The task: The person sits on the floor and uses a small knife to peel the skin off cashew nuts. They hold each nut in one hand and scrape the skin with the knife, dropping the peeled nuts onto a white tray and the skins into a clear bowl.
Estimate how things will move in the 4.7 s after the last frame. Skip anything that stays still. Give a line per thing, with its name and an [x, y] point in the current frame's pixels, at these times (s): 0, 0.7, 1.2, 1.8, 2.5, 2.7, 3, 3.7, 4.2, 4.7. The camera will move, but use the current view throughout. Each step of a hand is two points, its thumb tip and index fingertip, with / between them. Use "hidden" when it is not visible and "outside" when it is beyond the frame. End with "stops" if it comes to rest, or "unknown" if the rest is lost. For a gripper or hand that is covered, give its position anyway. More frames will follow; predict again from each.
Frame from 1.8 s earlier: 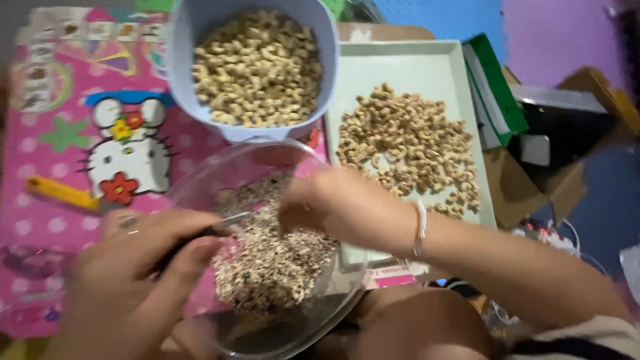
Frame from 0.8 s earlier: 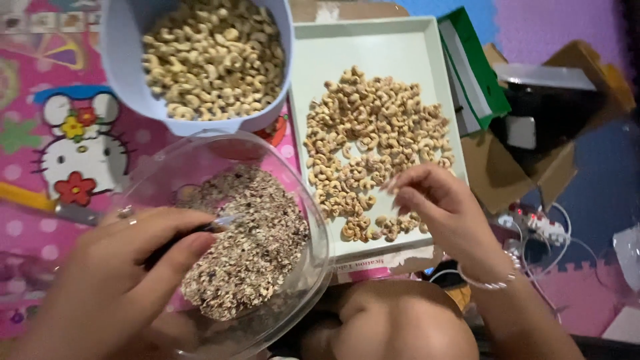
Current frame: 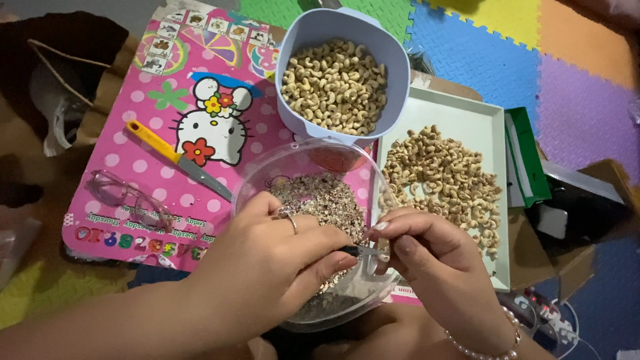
small black-handled knife: [350, 251] [341, 250] [343, 251] [339, 241] [338, 242] [339, 237] [333, 235] [336, 243] [338, 232] [340, 237]
cashew nut: [383, 247] [371, 242] [373, 244] [371, 242] [365, 245] [368, 242] [369, 241] [367, 244] [373, 238] [375, 239]
left hand: [349, 258]/[347, 247] [339, 254]/[325, 251] [341, 254]/[326, 249] [338, 247]/[328, 233] [334, 246]/[329, 239] [339, 241]/[327, 230] [334, 238]/[327, 227] [333, 246]/[316, 247] [340, 232]/[328, 221] [340, 240]/[332, 231]
right hand: [401, 238]/[381, 237] [363, 255]/[372, 230] [359, 251]/[373, 227] [355, 250]/[371, 225] [350, 258]/[365, 231] [352, 258]/[367, 226] [357, 256]/[373, 226] [353, 258]/[369, 232] [367, 253]/[378, 228] [368, 258]/[381, 230]

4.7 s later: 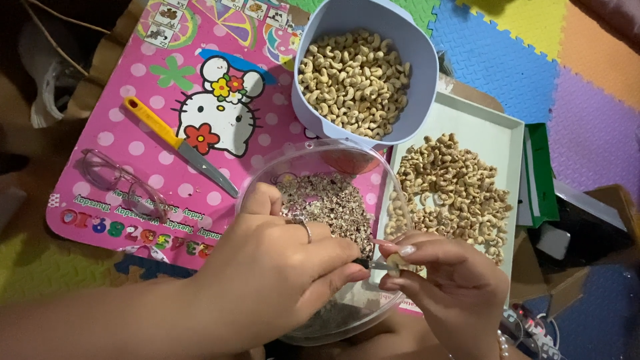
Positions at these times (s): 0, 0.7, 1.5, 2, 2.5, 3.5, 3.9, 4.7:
cashew nut: [396, 264] [396, 264] [382, 272] [387, 265] [383, 263] [386, 258] [384, 260] [384, 264]
left hand: [362, 267]/[352, 254] [361, 263]/[352, 242] [357, 273]/[337, 269] [364, 262]/[338, 255] [356, 268]/[338, 256] [369, 256]/[338, 254] [371, 256]/[342, 255] [371, 256]/[347, 258]
right hand: [386, 284]/[403, 256] [388, 283]/[399, 254] [369, 285]/[381, 258] [375, 279]/[390, 251] [370, 277]/[386, 253] [377, 268]/[390, 247] [376, 270]/[389, 249] [369, 272]/[385, 253]

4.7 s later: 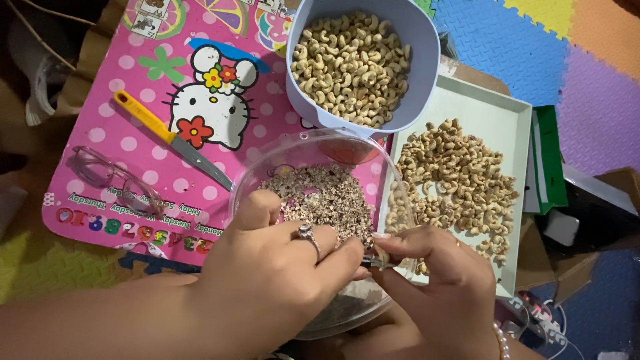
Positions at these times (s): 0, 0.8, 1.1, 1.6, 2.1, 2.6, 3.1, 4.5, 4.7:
small black-handled knife: [365, 261] [360, 263] [362, 266] [362, 266] [345, 256] [348, 251] [303, 249] [309, 242] [355, 247]
cashew nut: hidden hidden hidden hidden hidden hidden hidden [470, 254] [474, 287]
left hand: [366, 250]/[341, 252] [366, 253]/[331, 259] [361, 248]/[336, 256] [337, 235]/[331, 258] [362, 277]/[330, 260] [370, 263]/[355, 266] [266, 262]/[321, 243] [332, 255]/[342, 234] [377, 267]/[367, 245]
right hand: [366, 265]/[382, 245] [378, 263]/[383, 249] [370, 266]/[380, 252] [368, 272]/[379, 249] [365, 263]/[383, 247] [359, 263]/[372, 242] [456, 123]/[496, 59] [472, 254]/[460, 238] [476, 288]/[473, 284]

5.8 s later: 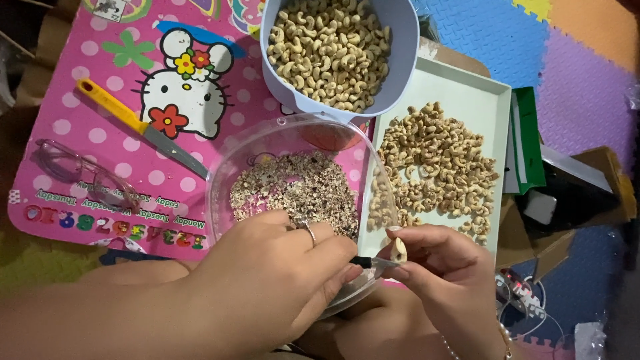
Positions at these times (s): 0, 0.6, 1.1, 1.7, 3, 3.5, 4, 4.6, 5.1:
small black-handled knife: [362, 262] [362, 263] [360, 260] [338, 241] [353, 258] [355, 259] [353, 251] [319, 216] [265, 242]
left hand: [347, 267]/[333, 267] [346, 263]/[328, 267] [332, 241]/[322, 259] [329, 249]/[316, 240] [347, 264]/[318, 268] [346, 262]/[325, 261] [347, 257]/[323, 259] [312, 231]/[316, 212] [251, 260]/[245, 246]
right hand: [391, 267]/[395, 237] [387, 277]/[394, 245] [380, 276]/[384, 247] [404, 246]/[364, 253] [405, 254]/[367, 244] [403, 251]/[367, 245] [401, 251]/[382, 278] [402, 143]/[396, 163] [502, 208]/[507, 190]

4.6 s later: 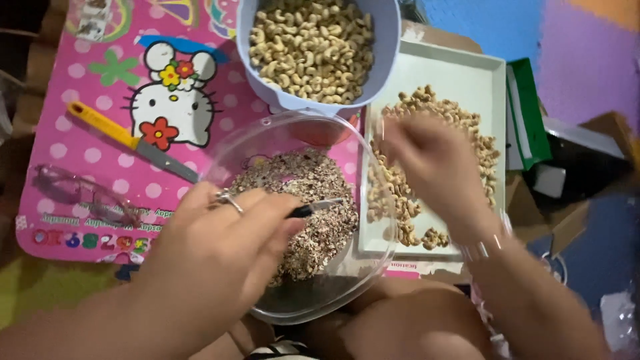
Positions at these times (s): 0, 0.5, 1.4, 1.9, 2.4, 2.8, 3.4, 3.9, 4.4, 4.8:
small black-handled knife: [301, 211] [262, 243] [284, 230] [358, 263] [322, 255] [323, 253] [341, 260] [340, 252] [342, 244] [336, 236]
cashew nut: hidden hidden [478, 225] [420, 262] [376, 250] [374, 244] [387, 250] [392, 245] [397, 234] [386, 230]
left hand: [295, 227]/[298, 207] [249, 262]/[243, 248] [276, 261]/[262, 243] [354, 279]/[355, 255] [314, 265]/[301, 257] [315, 258]/[290, 259] [333, 267]/[310, 262] [335, 258]/[306, 255] [334, 248]/[318, 243] [328, 244]/[314, 240]
right hand: [385, 130]/[382, 150] [498, 185]/[502, 166] [482, 228]/[476, 223] [415, 274]/[419, 248] [370, 272]/[377, 232] [366, 263]/[375, 227] [377, 263]/[389, 233] [379, 260]/[396, 230] [381, 252]/[405, 226] [380, 253]/[394, 217]

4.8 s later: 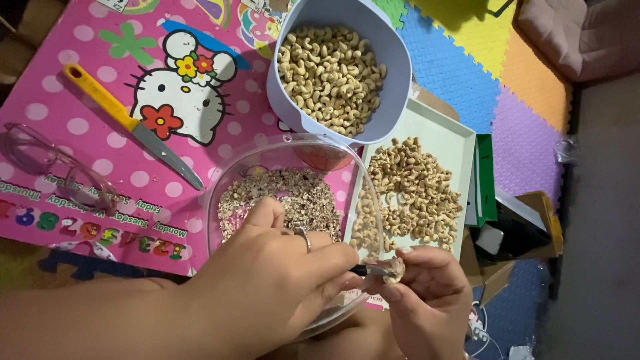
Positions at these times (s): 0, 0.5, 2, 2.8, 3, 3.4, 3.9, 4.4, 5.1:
small black-handled knife: [360, 269] [355, 271] [355, 275] [358, 274] [351, 265] [340, 244] [292, 238] [296, 244] [384, 304]
left hand: [352, 275]/[336, 269] [351, 276]/[328, 271] [351, 273]/[324, 271] [361, 266]/[325, 269] [350, 264]/[318, 267] [341, 251]/[318, 245] [293, 256]/[295, 237] [297, 258]/[295, 245] [383, 314]/[373, 306]
right hand: [388, 289]/[402, 257] [394, 279]/[393, 249] [393, 283]/[395, 259] [390, 283]/[392, 264] [394, 275]/[389, 252] [351, 266]/[337, 245] [495, 217]/[509, 198] [428, 260]/[430, 254] [419, 307]/[423, 299]

